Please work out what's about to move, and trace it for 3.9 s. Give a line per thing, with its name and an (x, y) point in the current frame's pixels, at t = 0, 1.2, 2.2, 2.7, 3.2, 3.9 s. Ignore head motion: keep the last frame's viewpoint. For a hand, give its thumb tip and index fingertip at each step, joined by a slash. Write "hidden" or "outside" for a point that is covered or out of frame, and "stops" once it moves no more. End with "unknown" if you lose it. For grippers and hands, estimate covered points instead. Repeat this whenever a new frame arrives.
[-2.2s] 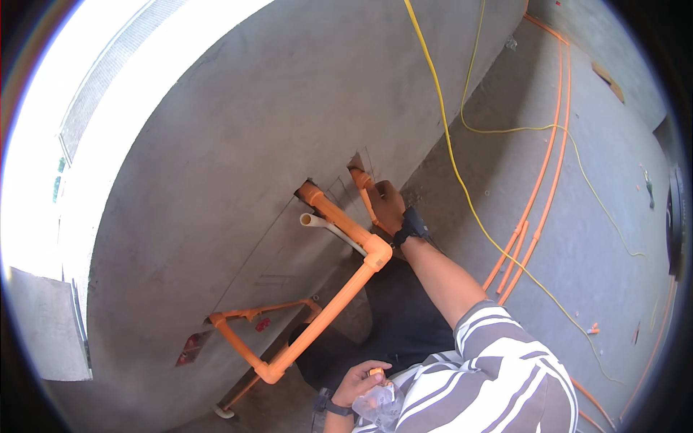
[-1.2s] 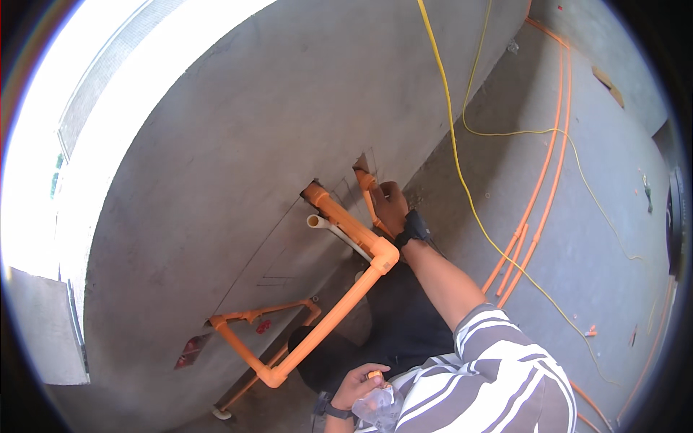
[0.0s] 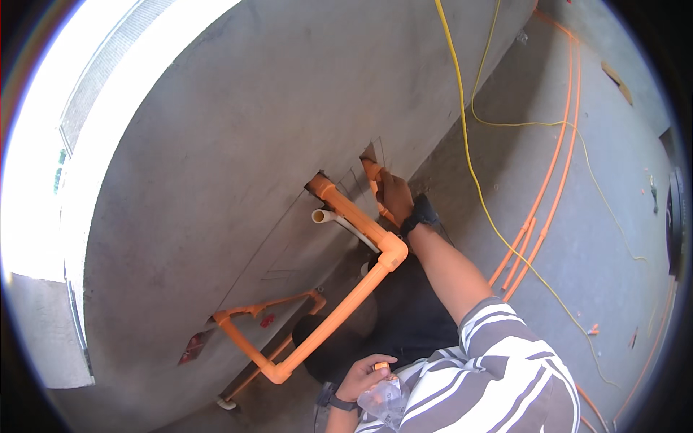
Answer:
left hand: (385, 370)/(392, 361) (387, 371)/(392, 362) (386, 372)/(392, 364) (386, 373)/(392, 364) (383, 369)/(392, 360) (379, 365)/(376, 345)
right hand: (379, 170)/(374, 185) (375, 178)/(382, 180) (381, 174)/(376, 180) (376, 175)/(382, 176) (381, 188)/(385, 191) (377, 283)/(375, 272)

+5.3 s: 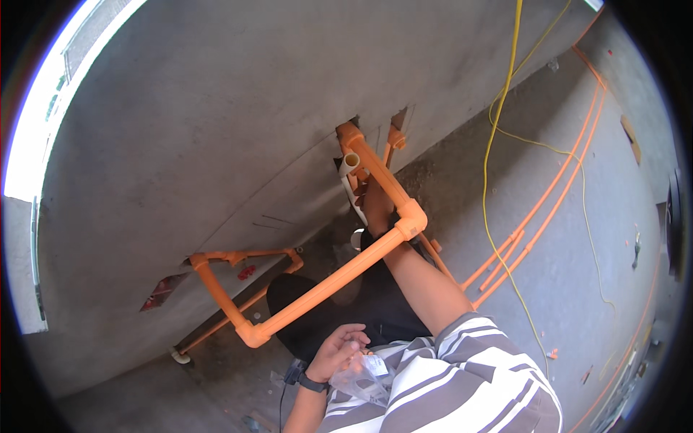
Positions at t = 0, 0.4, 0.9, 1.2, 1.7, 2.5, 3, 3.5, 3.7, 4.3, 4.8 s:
right hand: (371, 170)/(358, 184) (365, 169)/(359, 178) (361, 171)/(357, 177) (357, 175)/(364, 173) (362, 169)/(356, 175) (364, 169)/(358, 185) (366, 169)/(354, 183) (367, 169)/(359, 184) (361, 170)/(359, 180) (368, 169)/(357, 182) (367, 172)/(358, 182)

